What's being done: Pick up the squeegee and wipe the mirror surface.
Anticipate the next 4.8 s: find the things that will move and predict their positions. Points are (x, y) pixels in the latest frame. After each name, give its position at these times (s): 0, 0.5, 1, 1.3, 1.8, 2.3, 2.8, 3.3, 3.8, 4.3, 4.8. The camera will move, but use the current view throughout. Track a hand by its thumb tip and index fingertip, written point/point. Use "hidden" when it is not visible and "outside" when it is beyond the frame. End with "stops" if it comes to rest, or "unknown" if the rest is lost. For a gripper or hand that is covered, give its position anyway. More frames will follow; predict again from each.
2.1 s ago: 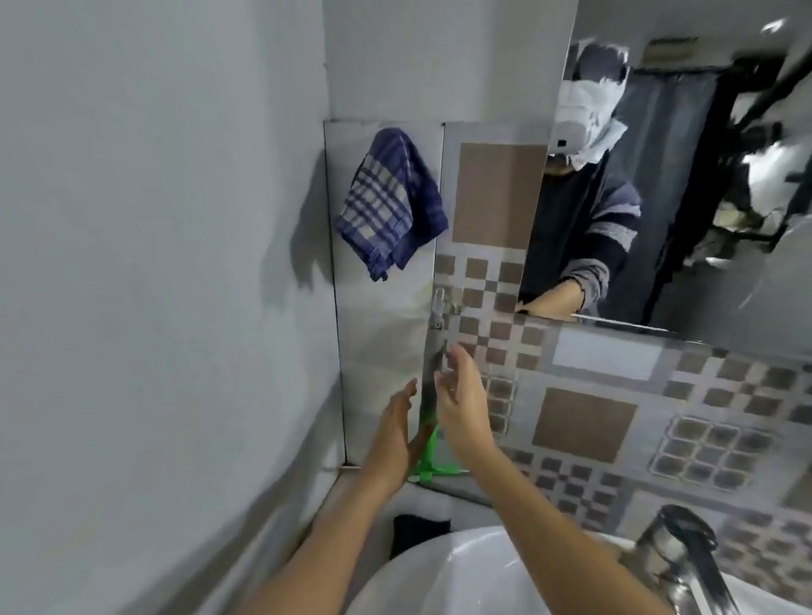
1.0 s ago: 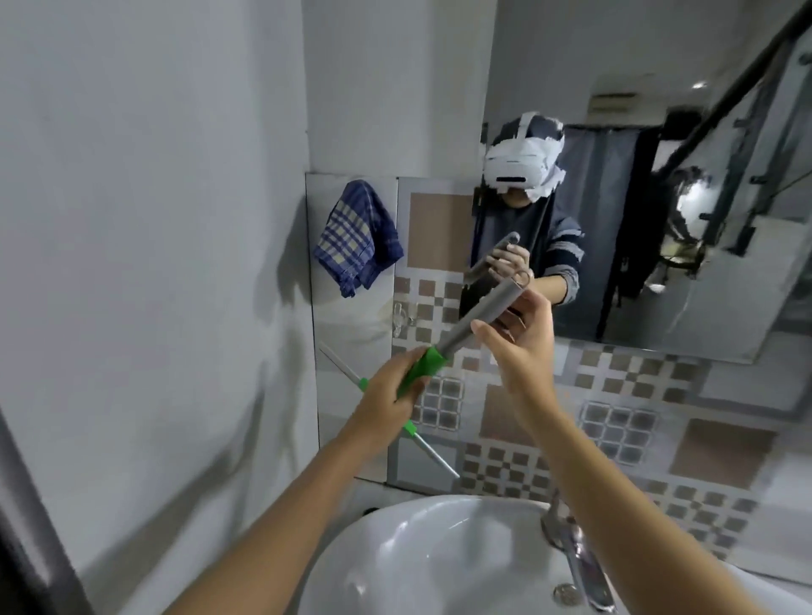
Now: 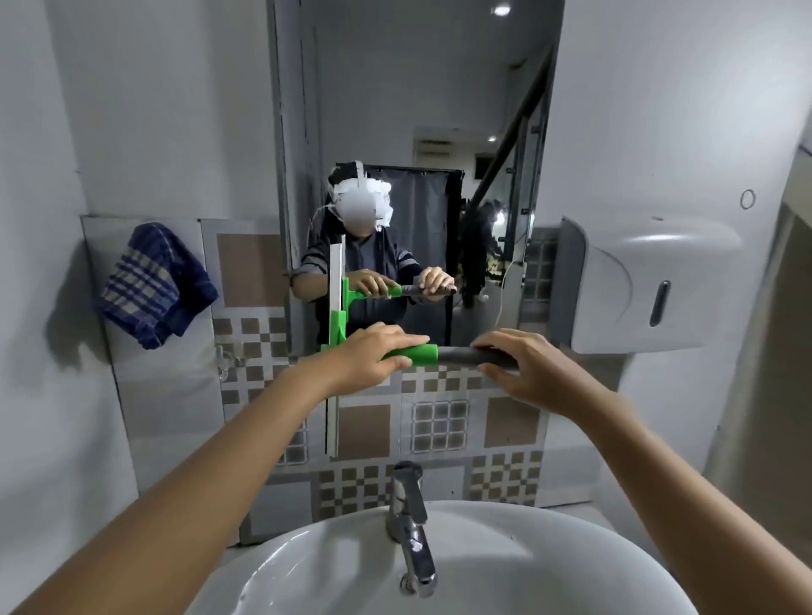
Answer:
green and grey squeegee: (420, 355) (427, 330) (430, 129) (410, 52) (352, 9) (341, 4) outside (437, 9) (527, 27) (522, 78) (460, 113)
left hand: (413, 354)/(432, 329) (417, 327)/(433, 303) (365, 125)/(347, 84) (321, 189)/(299, 162) (343, 228)/(310, 181) stops
right hand: (479, 367)/(467, 345) (443, 337)/(442, 316) (454, 142)/(445, 111) (436, 65)/(424, 33) (379, 11)/outside outside outside (458, 15)/outside (544, 41)/(533, 30) (532, 105)/(532, 84) (454, 134)/(459, 135)

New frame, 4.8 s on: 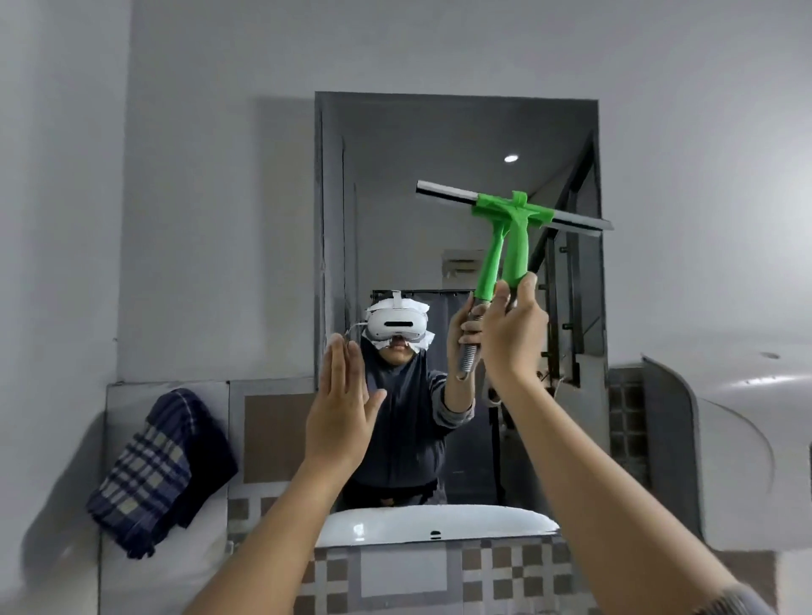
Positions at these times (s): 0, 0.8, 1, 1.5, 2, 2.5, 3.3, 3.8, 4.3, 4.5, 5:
green and grey squeegee: (516, 261) (451, 303) (466, 287) (565, 291) (572, 368) (538, 384) (438, 399) (435, 416) (498, 393) (516, 384) (591, 404)
left hand: (383, 389)/(347, 338) (403, 432)/(364, 380) (391, 427)/(352, 373) (390, 423)/(348, 371) (368, 436)/(332, 380) (382, 429)/(346, 373) (374, 479)/(342, 421) (382, 499)/(336, 452) (375, 485)/(340, 443) (363, 428)/(339, 394) (369, 365)/(345, 328)
right hand: (509, 280)/(513, 279) (462, 332)/(469, 297) (484, 305)/(481, 268) (586, 309)/(575, 273) (582, 395)/(586, 359) (532, 409)/(533, 405) (422, 424)/(439, 410) (442, 448)/(457, 408) (524, 415)/(513, 376) (549, 412)/(538, 372) (616, 432)/(610, 393)

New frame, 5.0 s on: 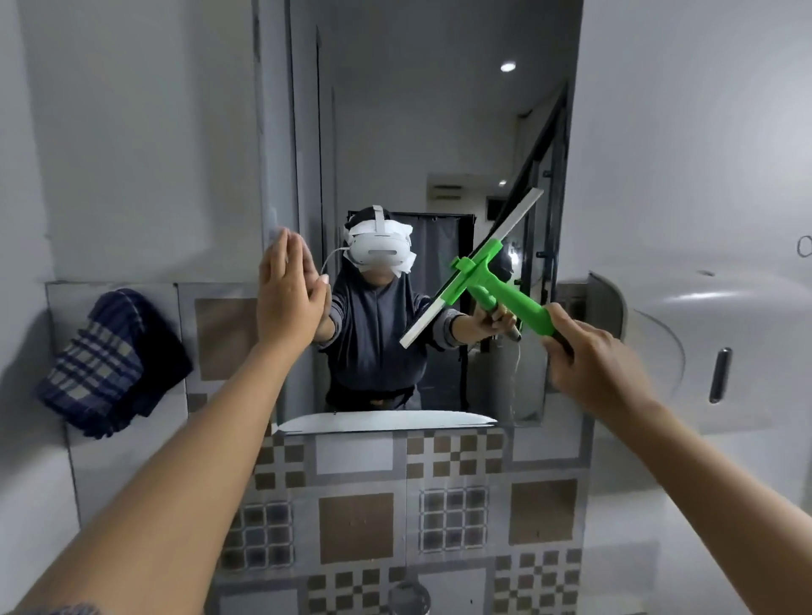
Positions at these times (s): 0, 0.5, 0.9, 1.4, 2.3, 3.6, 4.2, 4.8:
green and grey squeegee: (528, 312) (511, 370) (449, 404) (388, 427) (354, 453) (502, 453) (443, 480) (382, 495)
left hand: (319, 272)/(294, 233) (320, 281)/(294, 235) (309, 287)/(292, 240) (304, 289)/(292, 239) (307, 307)/(293, 259) (321, 316)/(295, 259) stops
right hand: (546, 336)/(546, 301) (509, 398)/(529, 363) (438, 429)/(431, 432) (365, 453)/(378, 436) (352, 486)/(371, 446) (495, 485)/(504, 458) (427, 503)/(419, 512) (366, 525)/(362, 520)

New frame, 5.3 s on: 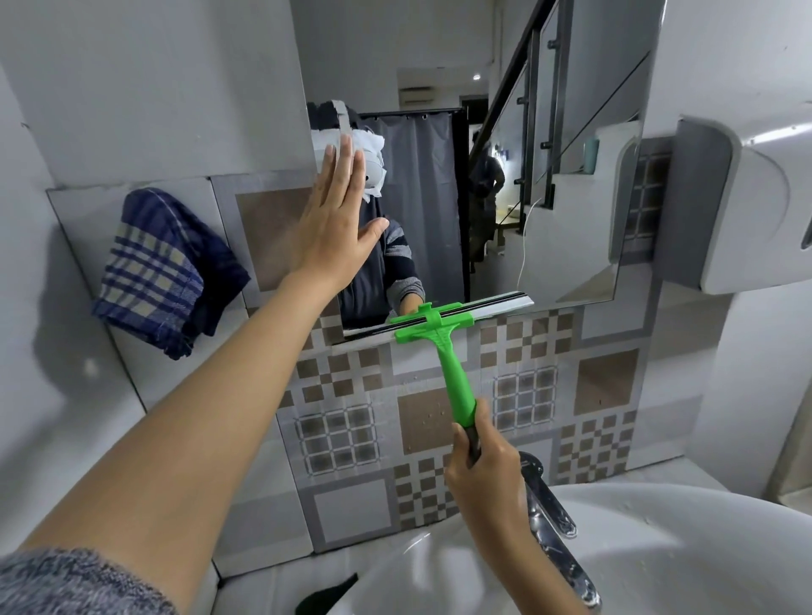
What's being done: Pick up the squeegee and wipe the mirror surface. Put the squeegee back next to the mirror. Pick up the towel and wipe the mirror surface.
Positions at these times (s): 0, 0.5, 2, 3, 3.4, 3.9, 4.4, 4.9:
green and grey squeegee: (459, 394) (488, 408) (361, 370) (272, 484) (287, 511) (292, 511) (297, 497) (299, 485)
left hand: (381, 212)/(354, 146) (377, 212)/(352, 154) (376, 393)/(353, 360) (281, 506)/(264, 481) (301, 531)/(278, 503) (303, 527)/(281, 499) (309, 506)/(291, 484) (183, 401)/(171, 377)
right hand: (451, 428)/(468, 392) (482, 445)/(484, 426) (387, 322)/(418, 248) (261, 447)/(289, 384) (268, 484)/(285, 415) (275, 488)/(287, 423) (284, 477)/(290, 422) (272, 392)/(266, 353)

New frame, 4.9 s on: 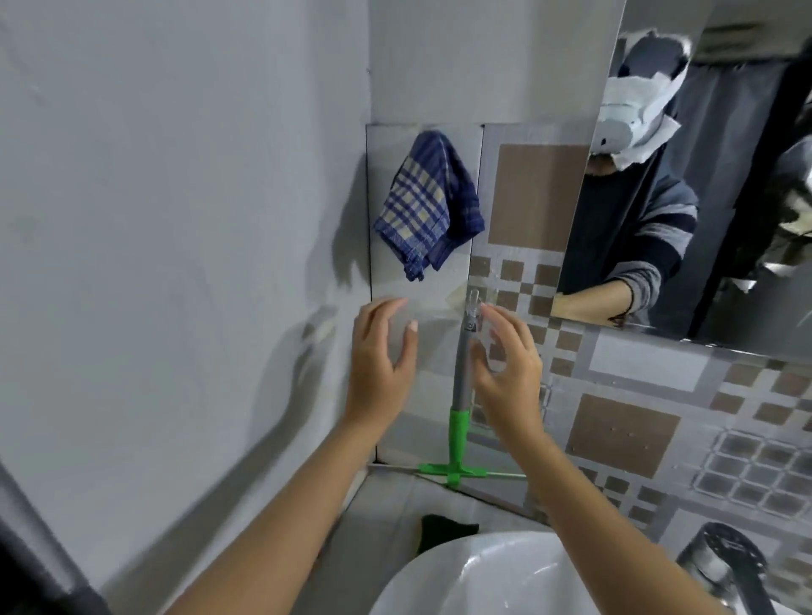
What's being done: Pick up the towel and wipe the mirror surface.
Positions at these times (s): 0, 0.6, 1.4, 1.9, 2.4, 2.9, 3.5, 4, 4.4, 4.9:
blue plaid towel: (429, 207) (429, 213) (471, 205) (625, 285) (574, 382) (525, 371) (608, 424) (804, 189) outside outside
left hand: (409, 315)/(406, 294) (427, 185)/(421, 138) (491, 129)/(463, 61) (616, 234)/(720, 206) (585, 332)/(643, 292) (529, 323)/(585, 278) (558, 380)/(588, 337) (803, 73)/outside outside outside
right hand: (473, 337)/(479, 300) (459, 182)/(453, 174) (518, 30)/(497, 35) (736, 61)/(698, 49) (696, 334)/(665, 305) (619, 391)/(637, 334) (679, 401)/(683, 360) outside outside outside

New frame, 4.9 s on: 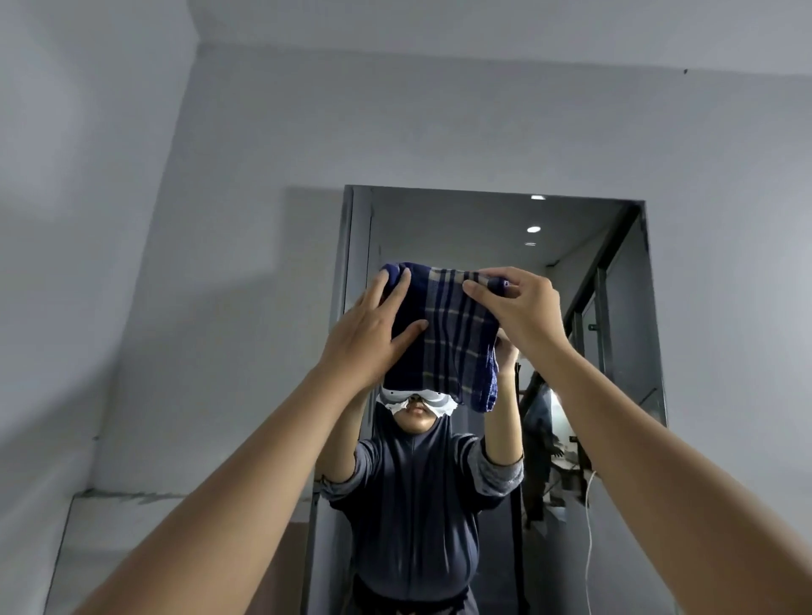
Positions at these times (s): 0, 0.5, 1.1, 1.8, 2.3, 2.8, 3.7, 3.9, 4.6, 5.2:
blue plaid towel: (441, 334) (436, 334) (443, 295) (508, 240) (589, 323) (395, 317) (573, 427) (477, 418) (644, 506) (377, 551)
left hand: (426, 317)/(405, 263) (421, 313)/(407, 261) (381, 366)/(365, 316) (384, 372)/(365, 317) (386, 391)/(367, 339) (376, 459)/(360, 398) (377, 336)/(368, 290) (377, 334)/(370, 288) (388, 375)/(370, 320) (385, 404)/(371, 343)
right hand: (465, 283)/(473, 273) (450, 296)/(456, 270) (424, 265)/(452, 232) (483, 220)/(500, 182) (562, 293)/(600, 267) (358, 324)/(352, 281) (543, 396)/(571, 362) (445, 401)/(466, 358) (619, 480)/(649, 448) (342, 565)/(340, 509)

